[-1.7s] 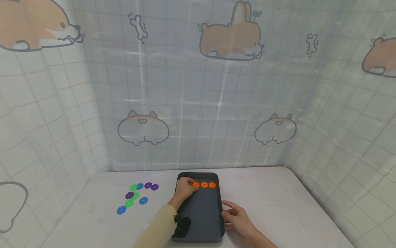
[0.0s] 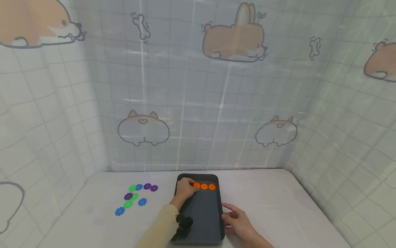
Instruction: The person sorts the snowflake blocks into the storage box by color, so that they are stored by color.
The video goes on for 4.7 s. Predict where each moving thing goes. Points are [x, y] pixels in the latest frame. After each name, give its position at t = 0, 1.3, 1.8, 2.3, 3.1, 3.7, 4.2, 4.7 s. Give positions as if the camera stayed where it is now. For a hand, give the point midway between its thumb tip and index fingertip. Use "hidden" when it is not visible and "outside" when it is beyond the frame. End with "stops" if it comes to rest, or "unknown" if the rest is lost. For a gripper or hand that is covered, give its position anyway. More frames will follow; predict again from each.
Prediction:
blue snowflake block: [119, 211] [119, 211] [119, 211] [119, 211] [119, 211] [119, 211] [121, 211] [132, 210]
left hand: [191, 187] [192, 185] [184, 178] [156, 179] [119, 204] [115, 214] [115, 215] [124, 211]

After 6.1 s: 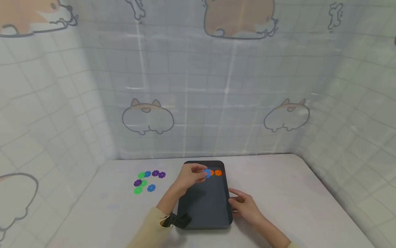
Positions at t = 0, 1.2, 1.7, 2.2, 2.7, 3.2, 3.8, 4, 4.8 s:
blue snowflake block: [207, 173] [220, 177] [219, 180] stops
left hand: [202, 172] [214, 177] [214, 180] [214, 181] [213, 181] [213, 183] [210, 174] [201, 170] [151, 183]

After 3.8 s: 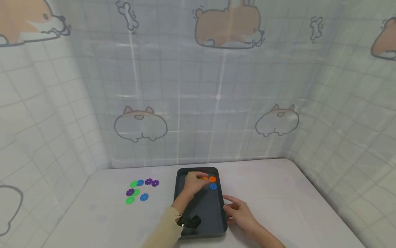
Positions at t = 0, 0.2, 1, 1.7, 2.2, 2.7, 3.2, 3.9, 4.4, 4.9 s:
blue snowflake block: [144, 197] [144, 197] [144, 197] [144, 197] [144, 196] [147, 195] [157, 191] [178, 184] [191, 180] [204, 178]
left hand: [204, 180] [195, 176] [144, 191] [131, 198] [136, 200] [139, 196] [149, 191] [171, 182] [185, 179] [197, 177]

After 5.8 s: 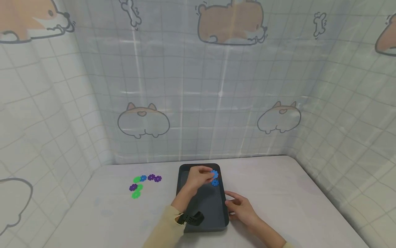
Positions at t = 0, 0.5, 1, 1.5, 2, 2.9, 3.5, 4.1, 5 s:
blue snowflake block: [214, 174] [211, 177] [210, 178] [208, 181] stops
left hand: [208, 174] [205, 177] [203, 178] [201, 182] [200, 182] [200, 182] [201, 182] [201, 182] [200, 177]

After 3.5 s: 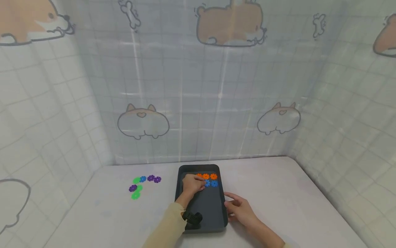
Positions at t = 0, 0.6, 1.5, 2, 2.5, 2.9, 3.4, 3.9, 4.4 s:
left hand: [200, 183] [200, 183] [199, 178] [174, 172] [143, 170] [136, 175] [134, 179] [135, 182] [139, 170]

